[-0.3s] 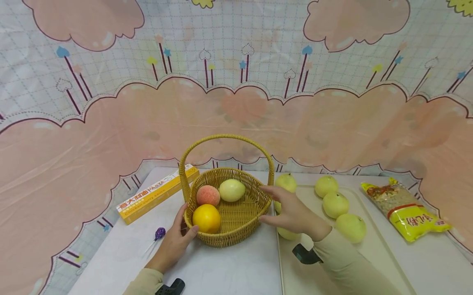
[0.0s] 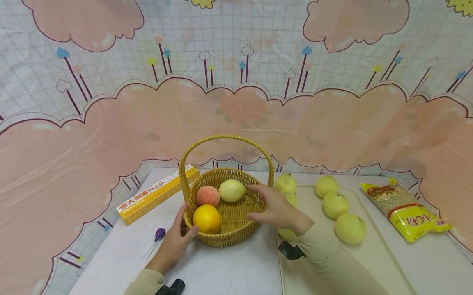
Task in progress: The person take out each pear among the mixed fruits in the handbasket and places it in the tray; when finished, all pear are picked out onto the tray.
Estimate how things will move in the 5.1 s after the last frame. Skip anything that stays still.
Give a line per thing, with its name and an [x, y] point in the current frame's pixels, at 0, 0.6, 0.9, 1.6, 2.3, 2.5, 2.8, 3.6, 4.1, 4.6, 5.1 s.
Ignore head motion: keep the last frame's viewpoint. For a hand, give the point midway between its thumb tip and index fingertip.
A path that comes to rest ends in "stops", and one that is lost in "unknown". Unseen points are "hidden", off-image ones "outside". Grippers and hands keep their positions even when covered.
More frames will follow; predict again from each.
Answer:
pale green pear: [232, 191] [232, 191] [232, 191] [231, 191] [232, 193] [232, 193] [232, 195] [232, 200] [232, 194] [241, 195] [261, 206]
right hand: [242, 201] [228, 193] [226, 190] [226, 187] [227, 189] [227, 190] [226, 193] [224, 197] [226, 192] [234, 192] [256, 204]

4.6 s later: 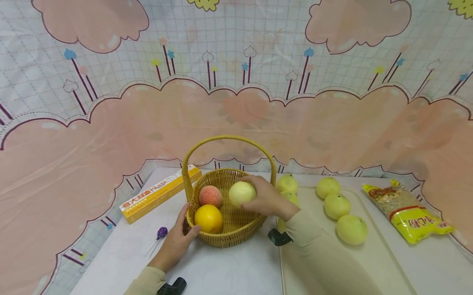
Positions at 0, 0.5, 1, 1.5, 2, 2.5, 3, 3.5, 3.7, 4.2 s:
pale green pear: [242, 194] [262, 205] [295, 209] [317, 211] [323, 212] [320, 215] [318, 218] [318, 222] [318, 224] [318, 227]
right hand: [236, 191] [257, 204] [288, 208] [311, 208] [317, 209] [314, 212] [312, 215] [311, 218] stops

